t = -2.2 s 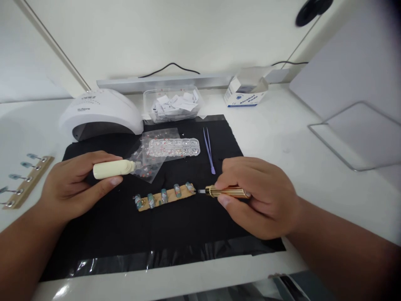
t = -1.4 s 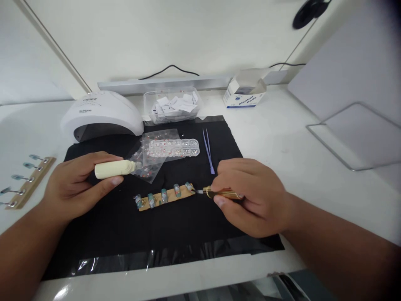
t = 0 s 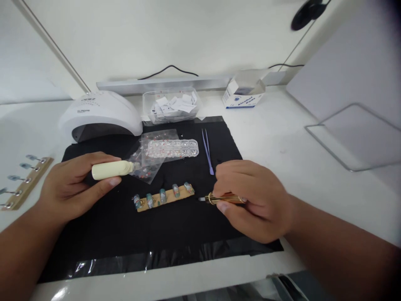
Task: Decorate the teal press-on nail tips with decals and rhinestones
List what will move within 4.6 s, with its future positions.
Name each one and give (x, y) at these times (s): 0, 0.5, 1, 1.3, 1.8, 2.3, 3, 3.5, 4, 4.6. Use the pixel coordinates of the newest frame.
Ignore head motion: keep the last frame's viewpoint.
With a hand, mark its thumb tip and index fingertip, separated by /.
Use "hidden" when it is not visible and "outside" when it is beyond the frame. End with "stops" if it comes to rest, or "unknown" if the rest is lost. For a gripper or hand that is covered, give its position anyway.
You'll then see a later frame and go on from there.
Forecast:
gold polish brush cap: (224, 198) (225, 192) (221, 196) (222, 191) (220, 191) (222, 194) (222, 197) (220, 193) stops
right hand: (224, 196)/(232, 209) (222, 189)/(225, 199) (220, 193)/(228, 207) (223, 187)/(225, 199) (219, 189)/(223, 201) (219, 192)/(227, 206) (218, 194)/(227, 208) (217, 192)/(222, 202) (214, 191)/(214, 199) (217, 188)/(219, 198)

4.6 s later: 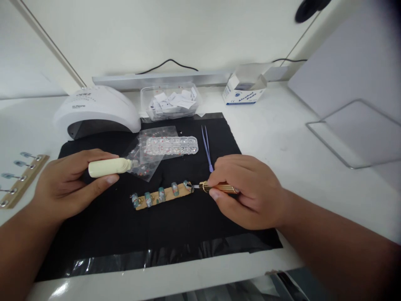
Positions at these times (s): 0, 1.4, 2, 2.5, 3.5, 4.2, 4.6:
cream gel polish bottle: (110, 167) (110, 167) (110, 167) (116, 190) (136, 206) (129, 221) (115, 189)
gold polish brush cap: (219, 188) (221, 178) (220, 164) (200, 177) (179, 202) (179, 208) (197, 176)
left hand: (114, 171)/(118, 159) (116, 172)/(118, 160) (116, 172)/(116, 160) (119, 191)/(125, 177) (136, 211)/(144, 193) (125, 224)/(137, 204) (118, 197)/(122, 182)
right hand: (216, 186)/(218, 196) (216, 176)/(218, 185) (216, 163)/(214, 161) (202, 181)/(194, 176) (183, 209)/(173, 203) (182, 216)/(173, 208) (198, 175)/(190, 177)

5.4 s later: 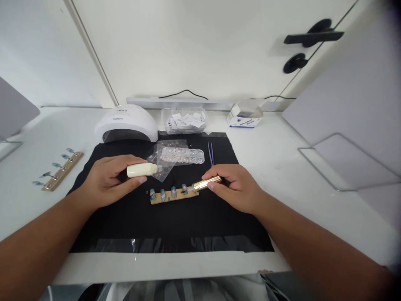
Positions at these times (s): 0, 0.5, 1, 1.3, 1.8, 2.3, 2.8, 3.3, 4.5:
right hand: (209, 180)/(204, 183) (210, 177)/(205, 179) (209, 182)/(203, 185) (212, 177)/(207, 180) (212, 179)/(207, 182) (212, 181)/(209, 185) (213, 177)/(208, 178) (211, 181)/(208, 185) (214, 186)/(210, 190)

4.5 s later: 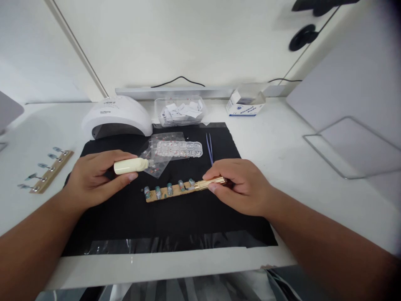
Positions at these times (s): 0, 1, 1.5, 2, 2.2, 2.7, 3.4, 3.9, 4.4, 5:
gold polish brush cap: (209, 183) (209, 186) (211, 183) (207, 181) (209, 178) (209, 178) (211, 175) (213, 175) (210, 176) (217, 172)
right hand: (211, 181)/(208, 186) (212, 185)/(208, 189) (214, 180)/(211, 186) (210, 179)/(206, 182) (211, 176)/(207, 179) (212, 176)/(208, 179) (214, 173)/(210, 177) (214, 173)/(212, 178) (213, 174)/(211, 179) (219, 169)/(217, 177)

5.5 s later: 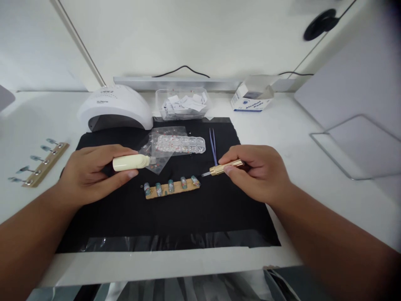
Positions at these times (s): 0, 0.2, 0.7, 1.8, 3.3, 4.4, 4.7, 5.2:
cream gel polish bottle: (132, 162) (132, 162) (140, 172) (125, 155) (129, 146) (127, 145) (121, 149) (129, 155)
gold polish brush cap: (226, 167) (227, 166) (211, 168) (199, 174) (192, 170) (189, 164) (202, 145) (194, 153)
left hand: (136, 168)/(138, 156) (136, 168)/(137, 156) (139, 179)/(144, 163) (132, 164)/(133, 153) (132, 152)/(131, 146) (133, 152)/(131, 145) (128, 158)/(130, 152) (135, 162)/(137, 158)
right hand: (227, 165)/(226, 172) (229, 164)/(227, 171) (210, 169)/(203, 162) (196, 177)/(189, 170) (193, 168)/(190, 174) (189, 163)/(182, 161) (201, 146)/(198, 137) (192, 155)/(188, 148)

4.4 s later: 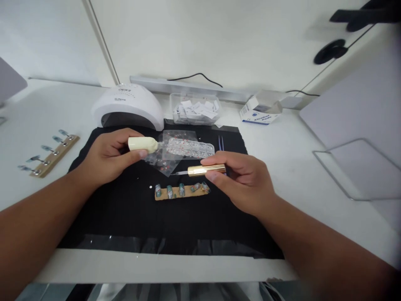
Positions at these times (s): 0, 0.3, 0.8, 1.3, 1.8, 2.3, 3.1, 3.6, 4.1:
cream gel polish bottle: (143, 145) (141, 149) (148, 155) (157, 164) (140, 145) (140, 145) (140, 145) (142, 150) (147, 156)
gold polish brush cap: (206, 170) (220, 153) (210, 160) (202, 167) (226, 177) (221, 177) (219, 177) (224, 155) (213, 162)
left hand: (148, 152)/(146, 145) (147, 158)/(148, 152) (153, 163)/(154, 159) (157, 171)/(159, 164) (145, 151)/(146, 146) (145, 151)/(146, 145) (145, 151)/(146, 144) (147, 156)/(148, 151) (151, 165)/(154, 158)
right hand: (206, 169)/(199, 166) (220, 154)/(217, 145) (209, 162)/(204, 154) (199, 168)/(191, 160) (226, 175)/(222, 181) (220, 176)/(218, 184) (216, 175)/(214, 183) (227, 157)/(221, 150) (213, 164)/(205, 155)

